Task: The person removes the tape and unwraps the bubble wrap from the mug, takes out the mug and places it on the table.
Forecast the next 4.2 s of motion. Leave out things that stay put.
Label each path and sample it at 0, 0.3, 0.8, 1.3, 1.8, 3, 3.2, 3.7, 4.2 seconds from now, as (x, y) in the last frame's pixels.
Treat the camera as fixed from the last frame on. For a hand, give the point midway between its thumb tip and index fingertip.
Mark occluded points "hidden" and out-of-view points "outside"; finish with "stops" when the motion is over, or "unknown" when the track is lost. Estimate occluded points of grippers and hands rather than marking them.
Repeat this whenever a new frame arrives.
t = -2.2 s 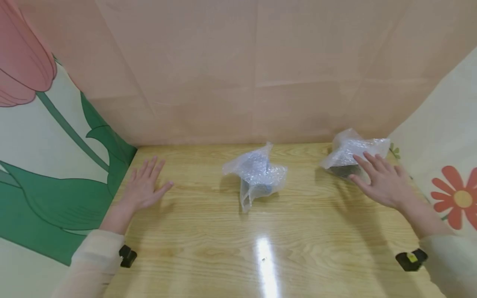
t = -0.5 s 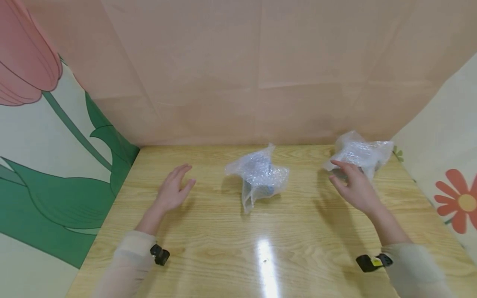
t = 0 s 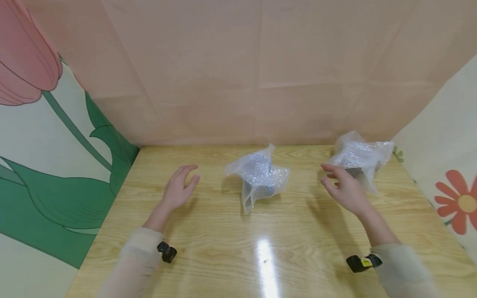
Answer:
left hand: (207, 170) (212, 170) (220, 168) (229, 164) (234, 160) (246, 160) (247, 162) (248, 163) (248, 166)
right hand: (331, 172) (324, 172) (311, 175) (304, 175) (303, 175) (293, 175) (291, 176) (285, 177) (281, 179)

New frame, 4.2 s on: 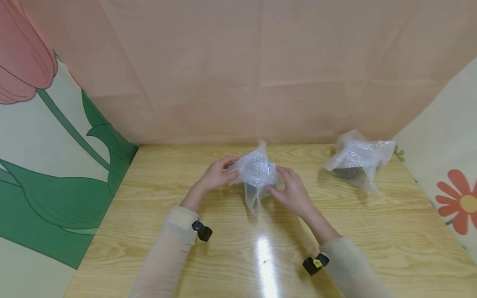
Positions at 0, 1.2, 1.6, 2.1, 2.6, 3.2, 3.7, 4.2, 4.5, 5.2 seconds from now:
blue mug wrapped in bubble wrap: (258, 175) (256, 177) (257, 181) (257, 184) (258, 186) stops
left hand: (248, 165) (248, 172) (249, 176) (250, 181) (250, 184) (251, 186) (251, 185) (253, 184) stops
right hand: (281, 178) (281, 178) (283, 181) (284, 183) (286, 186) (287, 189) (289, 185) (291, 186) (288, 186) (284, 186)

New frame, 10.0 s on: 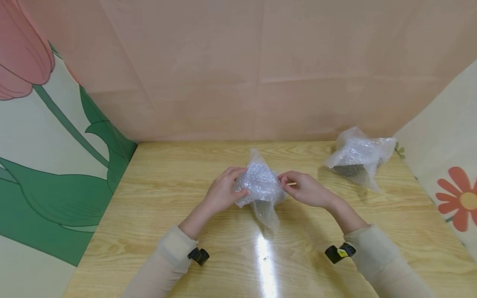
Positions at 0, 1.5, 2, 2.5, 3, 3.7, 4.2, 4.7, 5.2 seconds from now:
left hand: (257, 180) (254, 182) (254, 183) (253, 184) (250, 182) (242, 178) (234, 174) (226, 170) (218, 168)

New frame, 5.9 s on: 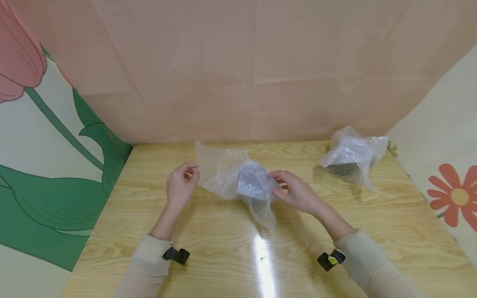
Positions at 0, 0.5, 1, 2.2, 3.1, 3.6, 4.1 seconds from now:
left hand: (205, 169) (202, 170) (199, 173) (196, 172) (198, 165) (216, 166) (229, 169)

